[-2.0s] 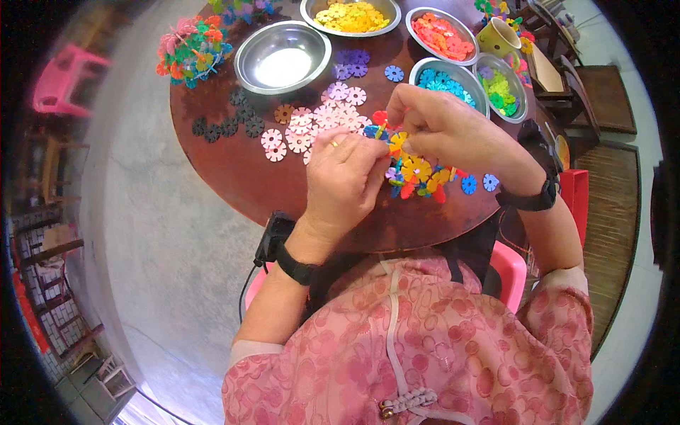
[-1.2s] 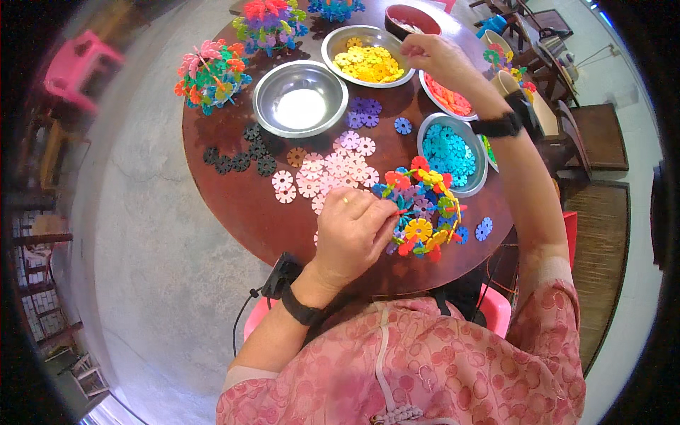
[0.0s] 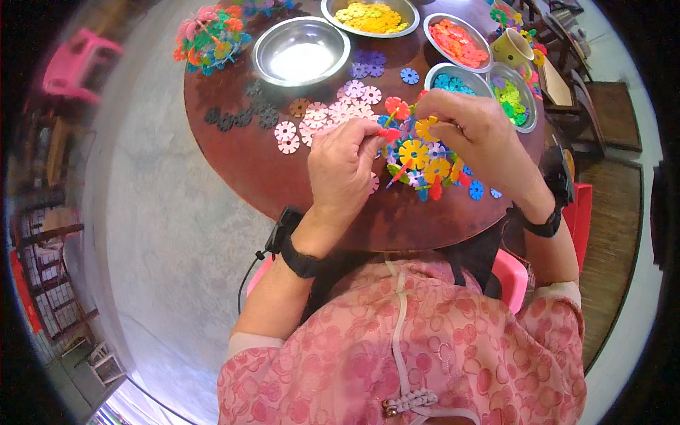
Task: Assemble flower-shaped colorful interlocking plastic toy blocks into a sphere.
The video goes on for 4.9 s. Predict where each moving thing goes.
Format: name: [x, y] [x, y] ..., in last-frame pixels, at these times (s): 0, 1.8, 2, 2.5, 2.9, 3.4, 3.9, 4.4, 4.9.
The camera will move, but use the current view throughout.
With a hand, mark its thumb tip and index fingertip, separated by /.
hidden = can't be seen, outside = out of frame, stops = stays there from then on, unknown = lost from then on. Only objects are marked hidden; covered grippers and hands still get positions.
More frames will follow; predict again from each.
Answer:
multicolored flower-block sphere: [423, 151] [426, 149] [425, 155] [431, 155] [457, 167] [453, 182] [452, 180] stops
yellow flower block: [413, 154] [425, 163] [424, 171] [430, 169] [481, 195] hidden hidden hidden hidden
yellow flower block: [428, 129] [421, 136] [422, 144] [423, 143] [477, 170] [446, 200] [446, 195] stops
bunch of pink flower blocks: [327, 117] [327, 117] [327, 117] [327, 117] [340, 124] [330, 113] [337, 110] stops
left hand: [380, 132]/[375, 127] [400, 142]/[398, 137] [391, 149]/[400, 144] [396, 151]/[399, 139] [350, 180]/[355, 142] [370, 140]/[384, 110] [576, 338]/[580, 318] outside [550, 407]/[573, 351]
right hand: [432, 123]/[425, 109] [426, 131]/[427, 123] [425, 140]/[423, 128] [435, 142]/[409, 110] [485, 173]/[463, 117] [451, 202]/[435, 158] [446, 199]/[431, 152] [450, 190]/[434, 145] [444, 190]/[426, 145]

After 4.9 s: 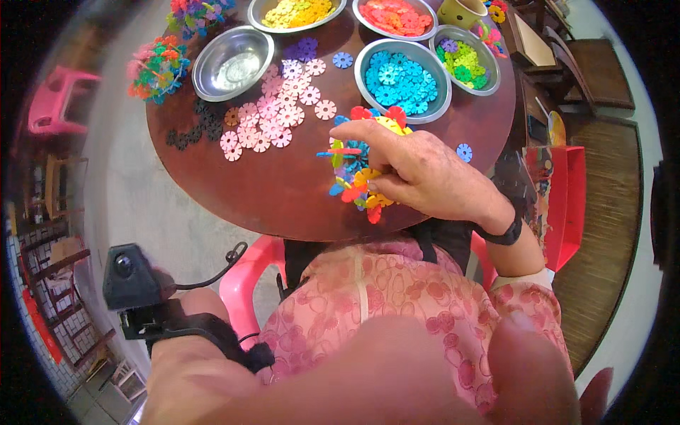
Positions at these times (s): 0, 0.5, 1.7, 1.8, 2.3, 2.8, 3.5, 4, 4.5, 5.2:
multicolored flower-block sphere: [371, 161] [372, 163] [365, 154] [359, 153] [349, 147] [348, 151] [344, 147] [341, 149] [339, 146] [344, 159]
yellow flower block: [367, 178] [366, 183] [371, 153] [366, 156] [326, 162] [328, 171] [323, 163] [316, 164] [344, 165] [347, 176]
yellow flower block: hidden hidden hidden hidden hidden hidden hidden [374, 107] [343, 144] [329, 150]
left hand: outside/[482, 391] outside [348, 178]/[330, 136] [348, 177]/[332, 150] [313, 172]/[306, 158] [314, 179]/[306, 162] [314, 176]/[304, 159] [278, 142]/[279, 119] [320, 158]/[311, 154] [314, 159]/[311, 153]
right hand: [370, 176]/[339, 135] [361, 175]/[338, 139] [381, 157]/[349, 99] [373, 157]/[344, 102] outside [327, 0]/outside [331, 5]/outside [381, 102]/[371, 89] [356, 139]/[347, 117] [338, 140]/[338, 128]

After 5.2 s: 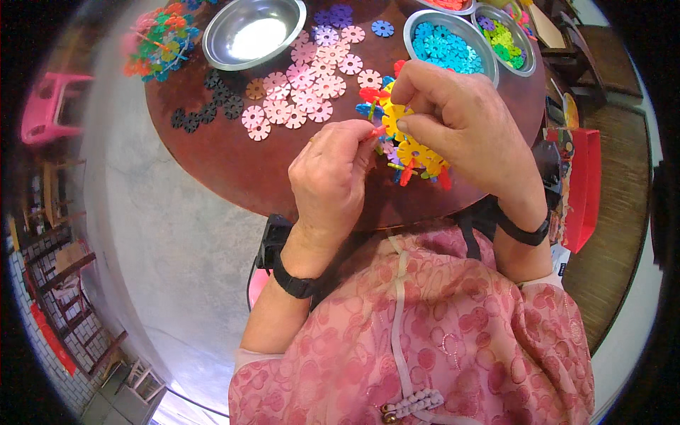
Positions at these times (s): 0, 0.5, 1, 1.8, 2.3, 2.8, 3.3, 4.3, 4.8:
multicolored flower-block sphere: [409, 133] [410, 142] [405, 134] [404, 122] [405, 123] [403, 121] [430, 123] stops
yellow flower block: [397, 121] [400, 134] [384, 119] hidden hidden hidden hidden hidden hidden
left hand: [370, 132]/[368, 125] [367, 144]/[377, 134] [351, 130]/[353, 119] [395, 157]/[347, 74] [409, 156]/[390, 71] [408, 151]/[391, 75] unknown
right hand: [409, 110]/[408, 96] [405, 122]/[409, 101] [407, 108]/[407, 74] [426, 164]/[445, 80] [411, 162]/[436, 84] [408, 160]/[430, 88] [467, 127]/[500, 64] unknown

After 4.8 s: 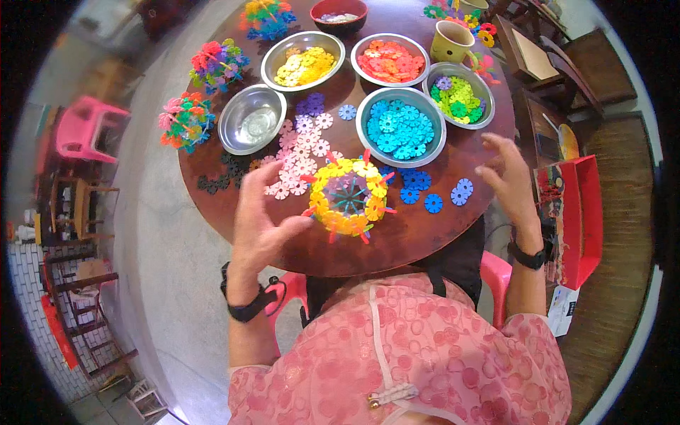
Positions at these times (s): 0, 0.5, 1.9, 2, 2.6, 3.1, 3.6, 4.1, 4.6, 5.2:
multicolored flower-block sphere: [348, 195] [347, 198] [344, 214] [344, 212] [346, 217] [348, 217] [345, 212] [344, 197] [350, 187] [347, 183]
left hand: [309, 220]/[280, 163] [357, 237]/[322, 157] [361, 250]/[337, 175] [362, 251]/[341, 178] [362, 249]/[346, 185] [361, 250]/[343, 186] [360, 248]/[333, 171] [356, 246]/[314, 160] [350, 232]/[304, 154] [347, 229]/[305, 153]
right hand: [479, 167]/[486, 131] [386, 231]/[380, 150] [379, 254]/[373, 171] [378, 260]/[369, 173] [377, 262]/[367, 179] [377, 262]/[368, 182] [375, 257]/[369, 175] [377, 237]/[389, 155] [378, 225]/[391, 153] [381, 211]/[389, 153]

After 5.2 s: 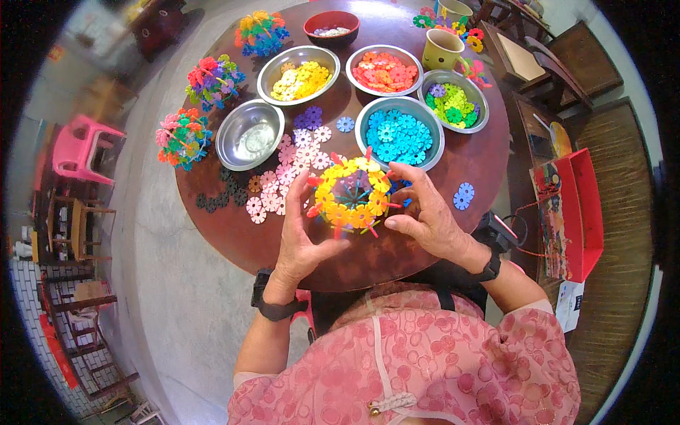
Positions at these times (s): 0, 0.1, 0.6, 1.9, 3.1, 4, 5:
multicolored flower-block sphere: [352, 193] [352, 194] [352, 195] [355, 193] [339, 185] [331, 185] [333, 184]
left hand: [352, 241]/[305, 167] [352, 241]/[305, 168] [349, 241]/[307, 169] [344, 237]/[308, 165] [324, 217]/[300, 169] [296, 199]/[280, 183] [288, 198]/[279, 189]
right hand: [386, 221]/[389, 162] [385, 221]/[389, 162] [387, 220]/[389, 163] [390, 216]/[392, 163] [391, 212]/[385, 165] [385, 224]/[376, 194] [385, 224]/[373, 192]

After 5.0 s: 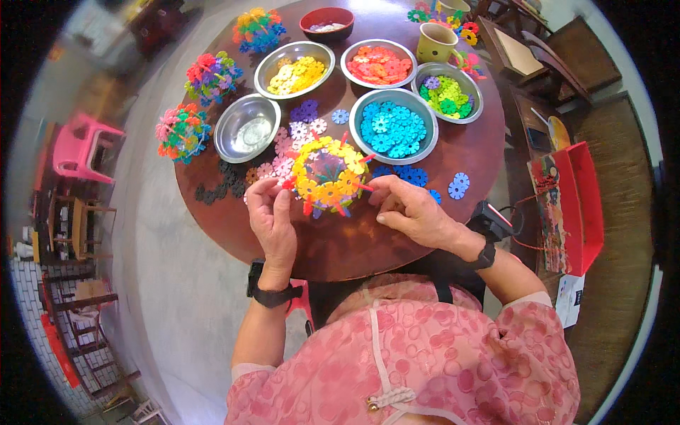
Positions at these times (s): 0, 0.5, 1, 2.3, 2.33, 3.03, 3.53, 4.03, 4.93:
multicolored flower-block sphere: [329, 174] [330, 173] [335, 168] [335, 165] [336, 166] [331, 167] [330, 168] [333, 167] [342, 166]
left hand: [285, 188]/[276, 180] [312, 203]/[302, 201] [306, 191]/[299, 186] [307, 188]/[300, 184] [307, 188]/[300, 184] [300, 188]/[294, 185] [310, 196]/[290, 180] [349, 187]/[312, 135] [347, 179]/[325, 140]
right hand: [381, 213]/[369, 181] [381, 216]/[369, 185] [385, 228]/[366, 191] [387, 228]/[368, 187] [387, 228]/[368, 188] [383, 229]/[363, 192] [387, 195]/[384, 137] [348, 200]/[326, 124] [346, 186]/[334, 131]

